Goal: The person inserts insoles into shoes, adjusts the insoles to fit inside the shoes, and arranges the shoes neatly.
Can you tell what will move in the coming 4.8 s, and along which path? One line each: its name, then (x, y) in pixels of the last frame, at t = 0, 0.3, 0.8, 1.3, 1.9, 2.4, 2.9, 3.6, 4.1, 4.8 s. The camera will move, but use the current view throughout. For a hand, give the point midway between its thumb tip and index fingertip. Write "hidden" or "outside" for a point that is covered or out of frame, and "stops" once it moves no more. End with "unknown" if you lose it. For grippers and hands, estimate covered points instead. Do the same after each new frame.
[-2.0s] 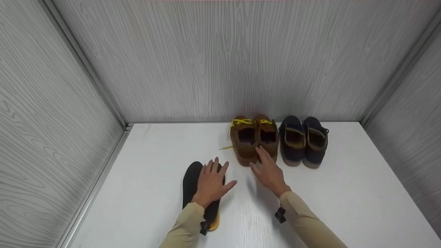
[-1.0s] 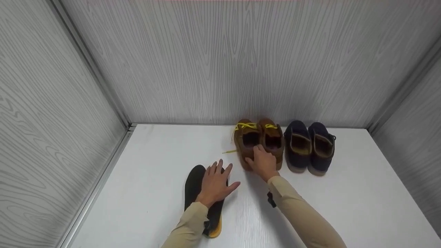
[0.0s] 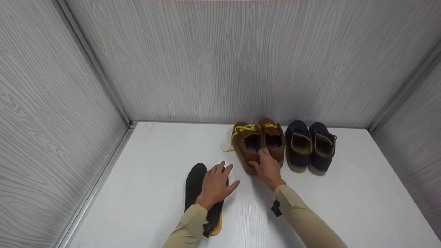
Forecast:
brown shoe with yellow laces: (247, 146) (250, 150) (257, 171) (256, 188) (257, 188) (262, 190) (265, 192) (264, 192) (262, 193) (261, 189)
left hand: (232, 169) (235, 172) (239, 183) (239, 188) (239, 185) (250, 173) (257, 171) (257, 170) (254, 163) (247, 156)
right hand: (250, 155) (256, 164) (265, 187) (265, 206) (264, 204) (275, 188) (268, 178) (268, 182) stops

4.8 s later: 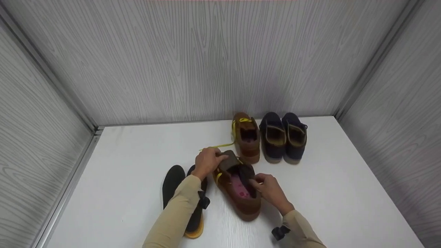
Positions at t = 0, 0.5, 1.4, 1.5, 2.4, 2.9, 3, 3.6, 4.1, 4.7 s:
brown shoe with yellow laces: (239, 185) (238, 186) (236, 185) (236, 186) (236, 186) (236, 186) (236, 186) (230, 190) (228, 192) (230, 179)
black insole: (172, 187) (172, 187) (172, 187) (172, 187) (167, 205) (165, 207) (166, 206) (173, 211) (193, 225) (228, 235)
left hand: (223, 153) (222, 155) (193, 157) (186, 163) (171, 191) (167, 191) (168, 190) (173, 189) (188, 199) (213, 205)
right hand: (247, 178) (247, 178) (248, 178) (247, 178) (248, 179) (248, 178) (248, 178) (242, 186) (238, 190) (236, 191)

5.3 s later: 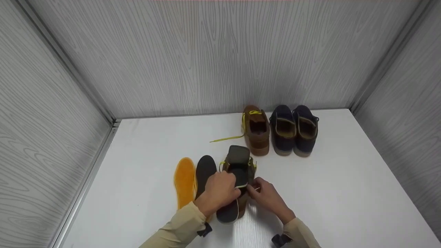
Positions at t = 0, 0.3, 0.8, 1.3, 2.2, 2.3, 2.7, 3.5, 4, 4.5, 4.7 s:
brown shoe with yellow laces: (240, 168) (241, 166) (240, 166) (240, 166) (239, 168) (239, 168) (238, 174) (238, 173) (238, 174) (237, 184) (237, 182)
black insole: (234, 200) (236, 200) (239, 198) (241, 189) hidden hidden hidden hidden hidden hidden hidden
left hand: (230, 184) (235, 180) (240, 174) (242, 169) (240, 174) (241, 177) (237, 187) (236, 187) (236, 187) (239, 168) (233, 154)
right hand: (245, 183) (245, 182) (245, 182) (245, 182) (245, 183) (246, 183) (245, 183) (245, 183) (246, 184) (249, 171) (249, 161)

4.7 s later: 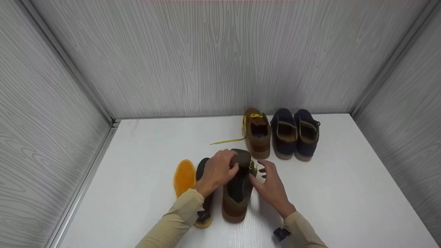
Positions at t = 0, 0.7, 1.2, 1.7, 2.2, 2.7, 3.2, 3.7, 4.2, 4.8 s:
left hand: (234, 157) (232, 156) (233, 163) (233, 167) (233, 170) (232, 171) (230, 172) (232, 172) (224, 172) (228, 192)
right hand: (250, 165) (243, 158) (243, 164) (242, 168) (242, 171) (244, 171) (244, 172) (243, 173) (245, 172) (239, 194)

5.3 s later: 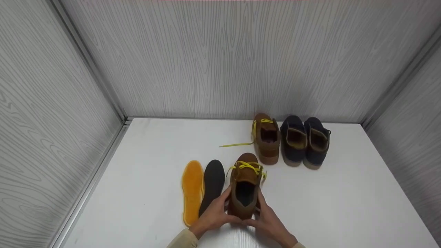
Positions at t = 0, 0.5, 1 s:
brown shoe with yellow laces: (245, 185) (238, 159) (221, 135)
left hand: (237, 195) (230, 171) (214, 144)
right hand: (245, 196) (239, 171) (221, 144)

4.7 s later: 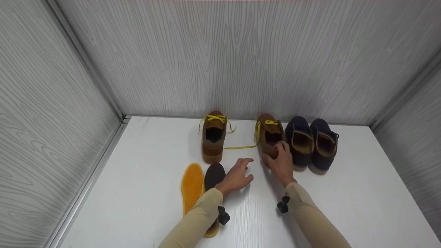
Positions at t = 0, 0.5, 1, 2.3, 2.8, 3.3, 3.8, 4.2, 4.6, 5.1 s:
brown shoe with yellow laces: (271, 138) (274, 135) (277, 143) (282, 179) (261, 200) (260, 202) (265, 205) (270, 208) (269, 210) (265, 207)
left hand: (249, 164) (247, 166) (242, 169) (233, 179) (226, 180) (229, 177) (250, 181) (265, 188) (263, 183) (256, 172)
right hand: (265, 148) (270, 148) (275, 162) (288, 208) (273, 227) (269, 225) (275, 193) (269, 193) stops

